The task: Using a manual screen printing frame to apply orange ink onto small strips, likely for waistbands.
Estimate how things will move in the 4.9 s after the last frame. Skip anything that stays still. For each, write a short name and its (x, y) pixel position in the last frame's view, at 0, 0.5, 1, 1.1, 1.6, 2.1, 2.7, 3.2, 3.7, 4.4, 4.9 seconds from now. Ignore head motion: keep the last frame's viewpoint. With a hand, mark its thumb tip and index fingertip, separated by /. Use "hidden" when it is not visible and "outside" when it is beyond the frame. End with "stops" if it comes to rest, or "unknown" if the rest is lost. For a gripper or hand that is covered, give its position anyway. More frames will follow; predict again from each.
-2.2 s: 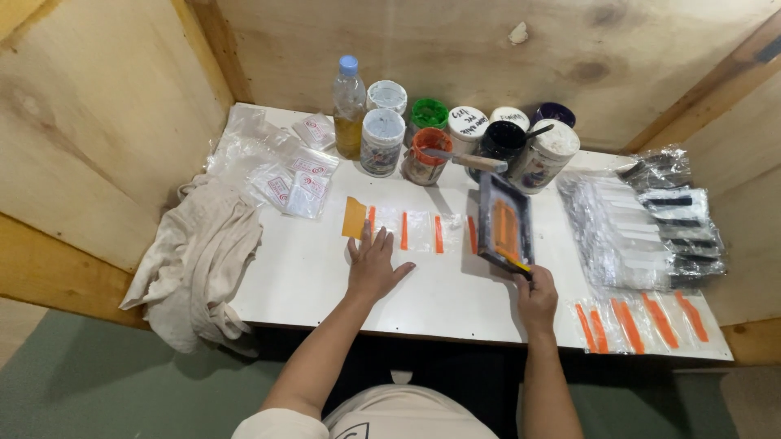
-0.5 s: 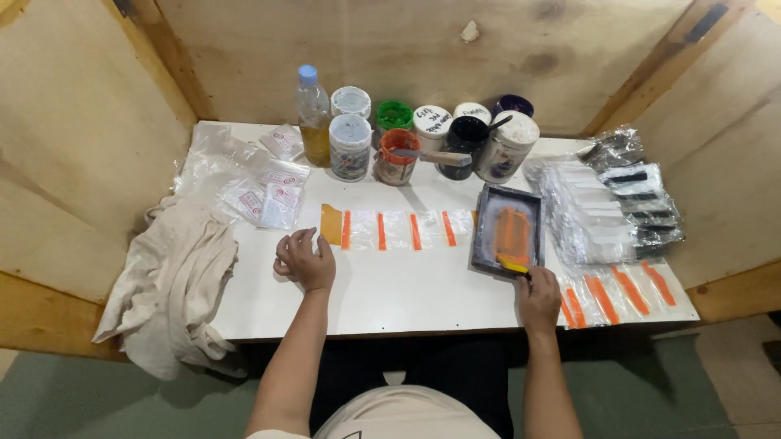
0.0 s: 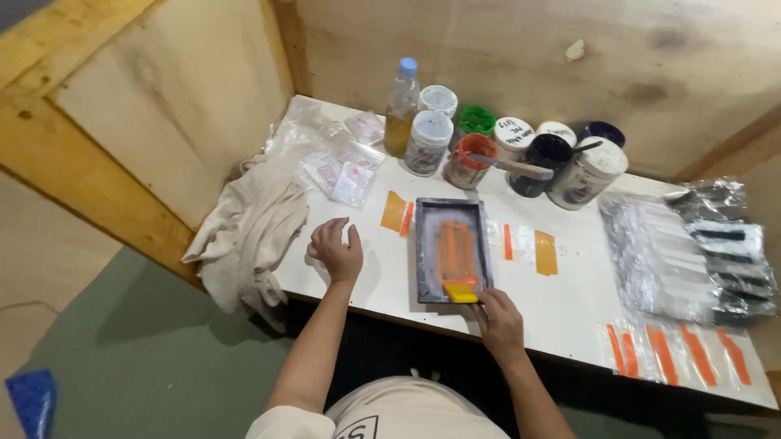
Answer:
screen printing frame with yellow squeegee: (453, 251) (372, 238) (361, 244) (360, 245) (352, 245) (340, 246) stops
clear plastic strip with orange stripes: (498, 240) (498, 240) (498, 240) (498, 240) (498, 240) (498, 240) (473, 231) (471, 223) (475, 229) (592, 311) (668, 351)
left hand: (352, 228)/(349, 221) (310, 230)/(309, 226) (344, 228)/(333, 217) (345, 225)/(335, 215) (348, 223)/(341, 214) (418, 224)/(418, 216) (416, 202)/(416, 199) (413, 200)/(416, 196) (421, 208)/(424, 205) (536, 288)/(539, 282) (619, 324)/(618, 318)
right hand: (474, 303)/(477, 293) (397, 284)/(396, 280) (370, 293)/(374, 286) (367, 295)/(372, 288) (357, 294)/(360, 289) (481, 261)/(485, 256) (533, 237)/(539, 229) (525, 235)/(527, 232) (538, 234)/(541, 229) (675, 305)/(677, 303) (758, 352)/(756, 347)

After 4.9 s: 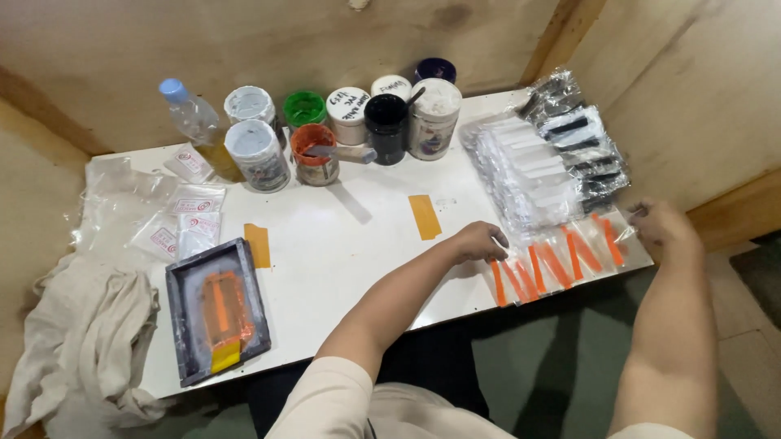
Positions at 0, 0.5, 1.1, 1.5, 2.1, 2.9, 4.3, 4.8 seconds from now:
blank clear plastic strip: hidden hidden hidden hidden hidden (142, 220) (138, 208) (151, 181)
left hand: (505, 258)/(505, 250) (507, 252)/(508, 245) (505, 250)/(504, 243) (468, 245)/(466, 238) (263, 224)/(269, 218) (153, 249)/(139, 230) (158, 209)/(163, 213) (136, 218)/(140, 219)
right hand: (629, 218)/(628, 214) (648, 220)/(621, 207) (634, 223)/(618, 207) (594, 187)/(598, 175) (327, 217)/(326, 216) (190, 212)/(185, 205) (162, 214)/(164, 213) (186, 150)/(183, 154)

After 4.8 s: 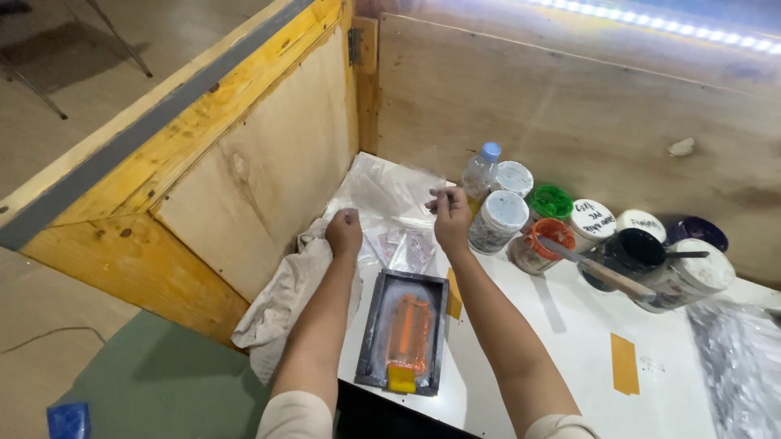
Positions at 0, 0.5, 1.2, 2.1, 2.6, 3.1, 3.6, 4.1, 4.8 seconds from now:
blank clear plastic strip: (393, 195) (490, 289) (558, 335) (579, 363) (570, 365) (570, 375) (567, 389) (590, 363) (572, 360)
left hand: (354, 211)/(353, 212) (498, 301)/(491, 320) (526, 333)/(527, 323) (515, 308)/(502, 305) (460, 234)/(458, 233) (394, 224)/(347, 238) (578, 409)/(582, 381) (532, 327)/(529, 322) (508, 334)/(504, 325)
right hand: (443, 192)/(438, 193) (521, 284)/(518, 283) (591, 355)/(591, 352) (652, 402)/(651, 396) (660, 407)/(661, 403) (648, 393)/(646, 389) (654, 394)/(652, 387) (677, 381)/(683, 381) (650, 373)/(652, 369)

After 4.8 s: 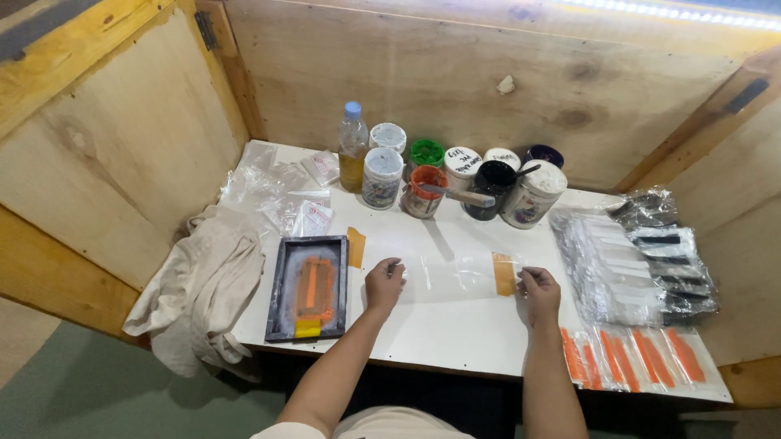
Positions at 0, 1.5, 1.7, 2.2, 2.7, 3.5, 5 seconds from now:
blank clear plastic strip: (456, 277) (443, 269) (439, 265) (435, 266) (435, 265) (436, 262) (434, 258)
left hand: (401, 268)/(399, 263) (388, 249)/(387, 241) (377, 242)/(380, 234) (370, 242)/(375, 242) (371, 243)/(372, 241) (428, 281)/(397, 259) (418, 276)/(388, 255)
right hand: (519, 274)/(521, 270) (510, 268)/(512, 266) (501, 270)/(503, 266) (491, 273)/(500, 263) (490, 274)/(500, 265) (476, 277)/(484, 264) (469, 276)/(483, 266)

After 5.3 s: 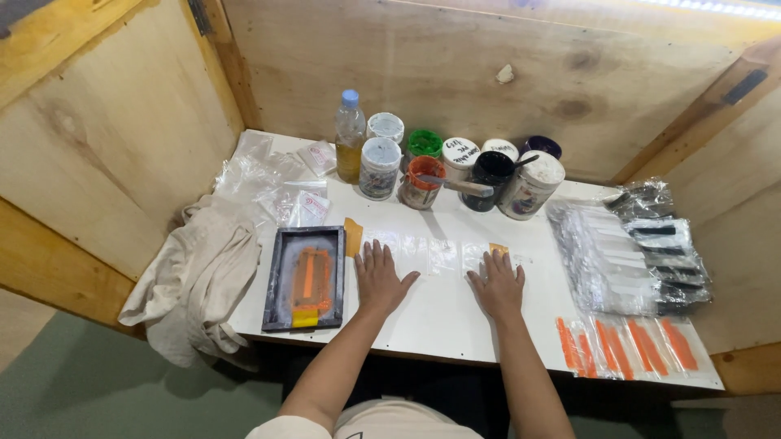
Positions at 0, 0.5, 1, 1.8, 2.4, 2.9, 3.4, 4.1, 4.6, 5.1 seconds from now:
screen printing frame with yellow squeegee: (305, 278) (305, 278) (305, 278) (305, 278) (305, 278) (305, 278) (305, 278) (314, 282) (309, 287) (348, 273)
left hand: (417, 271)/(385, 250) (417, 269)/(387, 249) (415, 269)/(386, 251) (408, 265)/(387, 248) (416, 267)/(390, 249) (410, 261)/(395, 245) (392, 258)/(386, 245) (281, 261)/(277, 261) (281, 271)/(277, 273) (321, 255)/(318, 255)
right hand: (470, 270)/(485, 257) (487, 268)/(490, 257) (498, 278)/(488, 263) (496, 264)/(497, 259) (485, 266)/(490, 253) (473, 261)/(478, 249) (463, 259)/(456, 255) (360, 262)/(357, 257) (341, 281)/(346, 267) (378, 275)/(386, 257)

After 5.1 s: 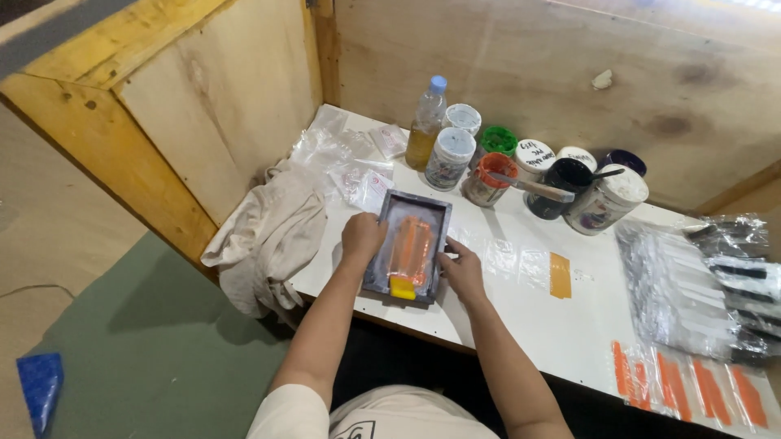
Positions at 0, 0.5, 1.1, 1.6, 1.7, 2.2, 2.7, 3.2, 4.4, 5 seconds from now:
screen printing frame with yellow squeegee: (408, 248) (442, 241) (420, 248) (410, 240) (423, 239) (439, 244) (439, 246) (438, 243) stops
left hand: (383, 226)/(379, 226) (419, 241)/(413, 215) (388, 243)/(383, 219) (380, 235)/(375, 213) (395, 234)/(390, 211) (412, 238)/(406, 216) (414, 244)/(408, 222) (415, 242)/(409, 219) (413, 235)/(406, 212) (418, 231)/(412, 228)
right hand: (437, 255)/(445, 239) (472, 247)/(480, 235) (448, 262)/(457, 244) (439, 261)/(446, 244) (450, 261)/(458, 243) (468, 263)/(473, 249) (470, 268)/(469, 255) (471, 267)/(468, 258) (470, 255)/(466, 250) (468, 256)/(465, 252)

